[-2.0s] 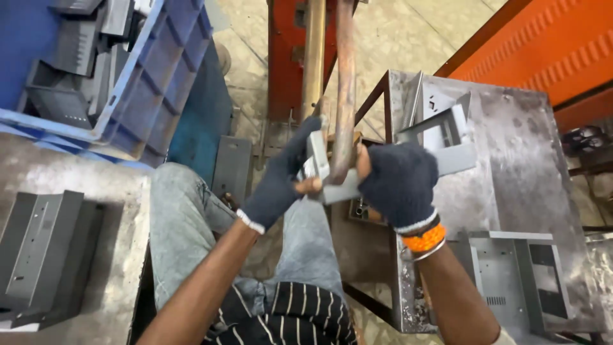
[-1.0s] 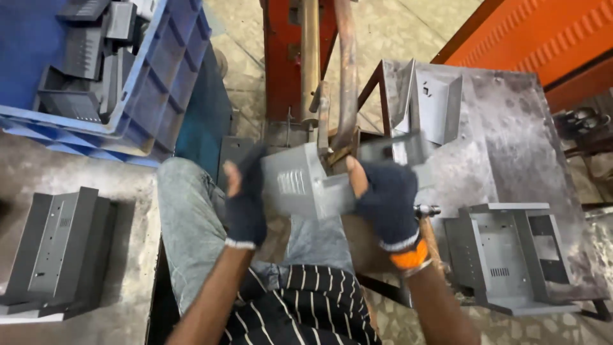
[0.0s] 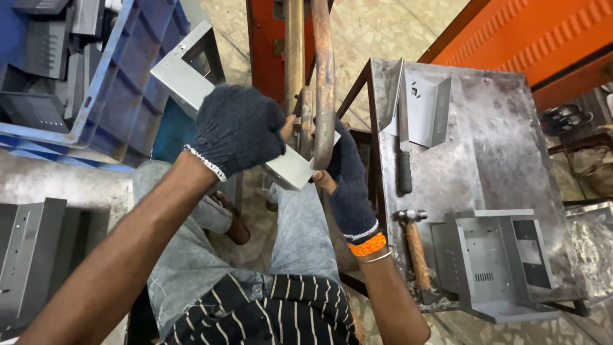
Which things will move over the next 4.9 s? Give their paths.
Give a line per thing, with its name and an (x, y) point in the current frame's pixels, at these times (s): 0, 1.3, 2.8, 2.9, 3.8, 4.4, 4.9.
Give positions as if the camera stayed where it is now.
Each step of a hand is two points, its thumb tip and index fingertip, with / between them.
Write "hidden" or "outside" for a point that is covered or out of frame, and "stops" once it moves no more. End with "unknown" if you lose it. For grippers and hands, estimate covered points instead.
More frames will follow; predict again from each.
gray sheet-metal chassis: (235, 125) (234, 130) (530, 271) stops
gray sheet-metal chassis: (24, 261) (24, 261) outside outside (88, 140) (81, 144) (527, 114)
small louvered metal panel: (34, 110) (34, 110) hidden hidden hidden outside (143, 206)
left hand: (286, 128)/(271, 136) (291, 130)/(272, 136) (48, 272)/outside (60, 286)/(28, 288) (20, 102)/(20, 82) outside (149, 174)/(161, 154)
right hand: (310, 172)/(335, 121) (356, 145)/(330, 129) unknown

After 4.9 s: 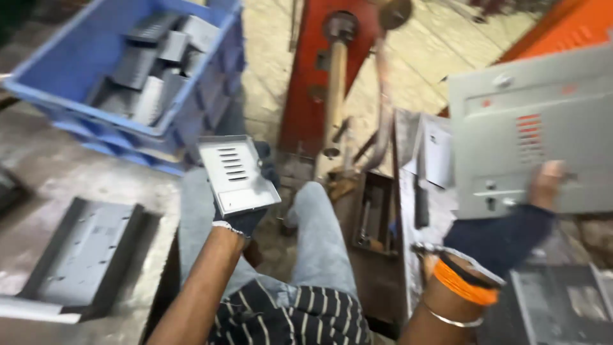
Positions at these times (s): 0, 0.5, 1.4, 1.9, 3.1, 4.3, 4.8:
gray sheet-metal chassis: (541, 134) (400, 159) (406, 142) (411, 125) (421, 142) (417, 111) (411, 113)
small louvered metal panel: (238, 174) (307, 187) (329, 173) (338, 141) (365, 206) (381, 192) (381, 196)
left hand: (237, 157)/(246, 145) (296, 168)/(311, 194) (354, 221)/(320, 147) (360, 191)/(327, 115) (346, 162)/(356, 147) (371, 179)/(362, 142) (363, 182)/(344, 146)
right hand: (474, 173)/(481, 155) (383, 200)/(390, 184) (391, 183)/(386, 169) (375, 178)/(386, 160) (429, 181)/(414, 168) (433, 146)/(421, 137) (428, 146)/(415, 135)

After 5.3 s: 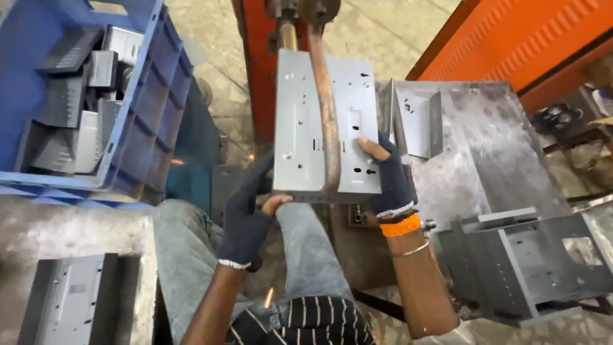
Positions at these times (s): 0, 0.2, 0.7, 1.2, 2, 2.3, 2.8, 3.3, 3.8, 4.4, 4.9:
gray sheet-metal chassis: (326, 125) (315, 123) (336, 123) (361, 207) (401, 248) (408, 246) (409, 211) (400, 238) (356, 214) (382, 153) (382, 158)
small louvered metal panel: (324, 196) (310, 196) (318, 192) (354, 247) (392, 254) (402, 253) (400, 207) (385, 235) (302, 225) (311, 166) (313, 171)
wooden-handled ball-peen hammer: (440, 258) (440, 258) (440, 258) (440, 258) (495, 273) (505, 273) (494, 303) (451, 253) (435, 259) stops
left hand: (287, 196)/(270, 158) (272, 192)/(259, 158) (284, 180)/(275, 154) (372, 244)/(367, 239) (398, 237)/(393, 232) (406, 235)/(398, 230) (399, 187)/(397, 186) (381, 216)/(377, 212) (298, 213)/(289, 187) (322, 184)/(304, 124) (323, 190)/(306, 134)
right hand: (362, 140)/(349, 130) (352, 139)/(342, 125) (377, 147)/(358, 132) (370, 230)/(369, 220) (487, 254)/(480, 241) (489, 252)/(486, 238) (479, 291)/(473, 281) (438, 249)/(439, 229) (360, 190)/(368, 200) (360, 145)/(375, 159) (358, 150)/(374, 168)

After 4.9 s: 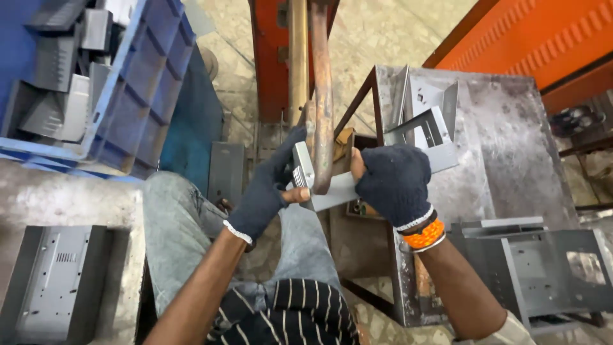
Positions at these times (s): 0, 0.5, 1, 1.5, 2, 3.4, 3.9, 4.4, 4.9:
gray sheet-metal chassis: (378, 165) (373, 153) (365, 189) (224, 200) (242, 133) (252, 141) (458, 297) (537, 277) (569, 289)
gray sheet-metal chassis: (56, 283) (56, 283) (56, 283) (56, 283) (56, 283) (56, 283) (34, 295) (11, 308) outside
small louvered metal panel: (303, 172) (298, 164) (290, 191) (320, 205) (329, 161) (332, 163) (555, 330) hidden hidden
left hand: (310, 194)/(300, 129) (309, 181)/(299, 133) (235, 168)/(286, 148) (281, 181)/(258, 200) (295, 130)/(275, 134) (288, 139)/(273, 140) outside/(475, 337) (466, 322)/(454, 310) (87, 256)/(56, 268)
right hand: (354, 153)/(369, 174) (347, 141)/(360, 155) (343, 165)/(352, 179) (350, 213)/(358, 175) (314, 180)/(341, 125) (359, 157)/(336, 139) (611, 277)/(560, 287) (579, 315)/(574, 331) (204, 254)/(216, 248)

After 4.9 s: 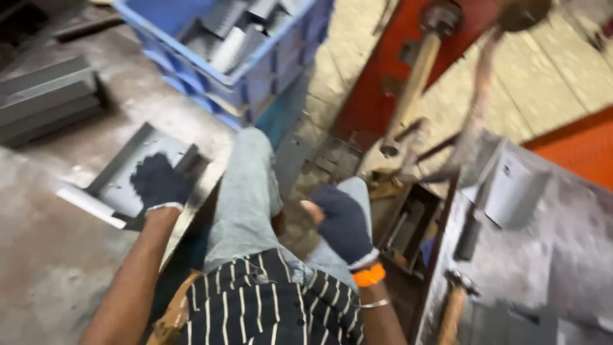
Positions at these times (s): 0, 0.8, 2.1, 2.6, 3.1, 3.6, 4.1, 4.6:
gray sheet-metal chassis: (134, 177) (260, 17) (360, 47) (590, 231) (477, 206) (478, 210) (456, 204) (473, 198)
small louvered metal panel: hidden hidden (215, 55) (379, 161) (339, 156) (376, 192) (378, 191) (394, 187)
left hand: (192, 170)/(169, 168) (216, 60)/(214, 39) (169, 66)/(190, 54) (331, 128)/(383, 131) (333, 157)/(354, 160) (363, 175)/(372, 204) (375, 172)/(389, 186) (404, 222)/(393, 173)
right hand: (304, 203)/(311, 203) (274, 75)/(297, 64) (366, 112)/(397, 93) (588, 256)/(576, 226) (482, 238)/(471, 219) (447, 237)/(449, 222) (430, 238)/(427, 224) (456, 235)/(454, 216)

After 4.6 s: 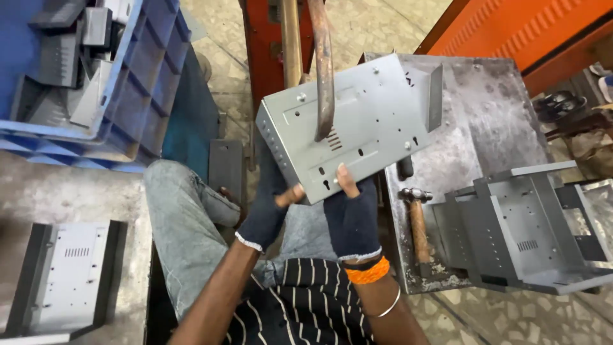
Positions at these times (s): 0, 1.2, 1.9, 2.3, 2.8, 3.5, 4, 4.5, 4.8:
gray sheet-metal chassis: (345, 127) (354, 88) (353, 115) (353, 104) (356, 99) (358, 102) (356, 96) (357, 94) (359, 91)
small louvered metal panel: (276, 151) (288, 115) (322, 174) (334, 169) (336, 167) (340, 169) (342, 166) (342, 168) (349, 163)
left hand: (297, 181)/(276, 137) (315, 164)/(273, 94) (284, 133)/(291, 104) (291, 139)/(301, 129) (289, 141)/(299, 131) (296, 146)/(303, 125) (295, 150)/(304, 137) (291, 150)/(302, 138) (300, 151)/(305, 137)
right hand: (343, 170)/(340, 152) (343, 128)/(344, 111) (379, 141)/(372, 120) (380, 120)/(370, 108) (383, 118)/(373, 104) (387, 119)/(377, 108) (383, 115)/(378, 98) (385, 115)/(377, 97) (383, 106)/(373, 89)

